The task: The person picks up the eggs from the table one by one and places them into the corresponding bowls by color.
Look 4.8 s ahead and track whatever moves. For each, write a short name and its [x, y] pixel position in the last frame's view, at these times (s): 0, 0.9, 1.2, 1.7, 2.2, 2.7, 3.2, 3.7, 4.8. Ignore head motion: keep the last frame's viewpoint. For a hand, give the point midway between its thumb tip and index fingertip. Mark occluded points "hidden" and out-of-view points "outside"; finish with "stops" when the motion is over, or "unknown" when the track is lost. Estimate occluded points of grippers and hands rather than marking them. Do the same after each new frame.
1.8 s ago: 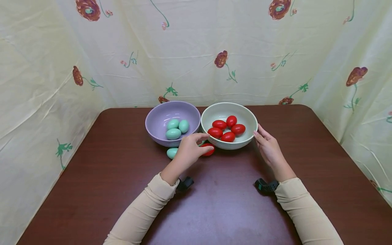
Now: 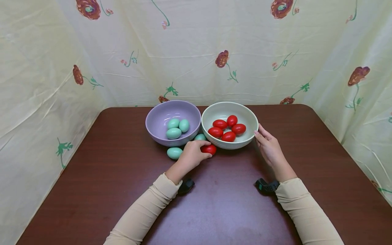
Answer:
red egg: [209, 150] [211, 150] [213, 148] [217, 133] [220, 126] [220, 127] [220, 132] [221, 133] [223, 135]
left hand: [210, 150] [212, 150] [213, 148] [218, 132] [222, 126] [221, 127] [222, 131] [223, 134] [222, 136]

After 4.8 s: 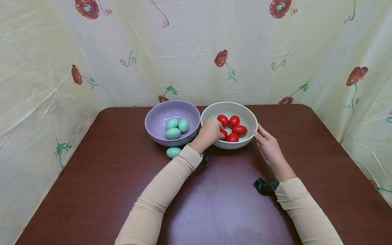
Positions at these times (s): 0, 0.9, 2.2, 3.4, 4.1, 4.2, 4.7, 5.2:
mint green egg: [173, 152] [173, 152] [174, 154] [174, 156] [176, 154] [176, 154] [169, 132] [166, 123]
left hand: [221, 136] [188, 137] [175, 154] [173, 156] [175, 154] [175, 153] [167, 131] [165, 121]

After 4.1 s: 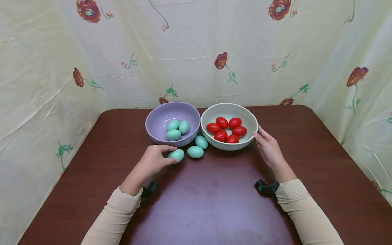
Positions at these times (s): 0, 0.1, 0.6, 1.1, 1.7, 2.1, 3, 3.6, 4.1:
mint green egg: [176, 156] [177, 155] [169, 133] [166, 125] [166, 126] [167, 127] [170, 128] stops
left hand: [175, 156] [175, 154] [167, 133] [165, 122] [165, 124] [167, 125] [169, 127] [185, 131] [197, 146]

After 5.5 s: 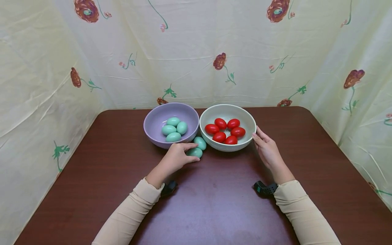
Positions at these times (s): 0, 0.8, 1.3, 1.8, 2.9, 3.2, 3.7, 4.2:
mint green egg: [195, 153] [195, 154] [195, 152] [190, 141] [169, 121] [165, 121] [161, 122] [163, 125]
left hand: [198, 153] [195, 154] [195, 152] [191, 141] [168, 119] [163, 119] [160, 120] [162, 124]

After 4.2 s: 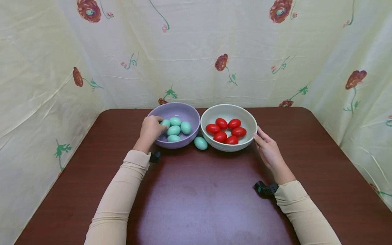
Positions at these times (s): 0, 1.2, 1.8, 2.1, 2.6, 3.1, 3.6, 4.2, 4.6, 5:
left hand: [163, 124] [180, 125] [199, 141] [201, 147] stops

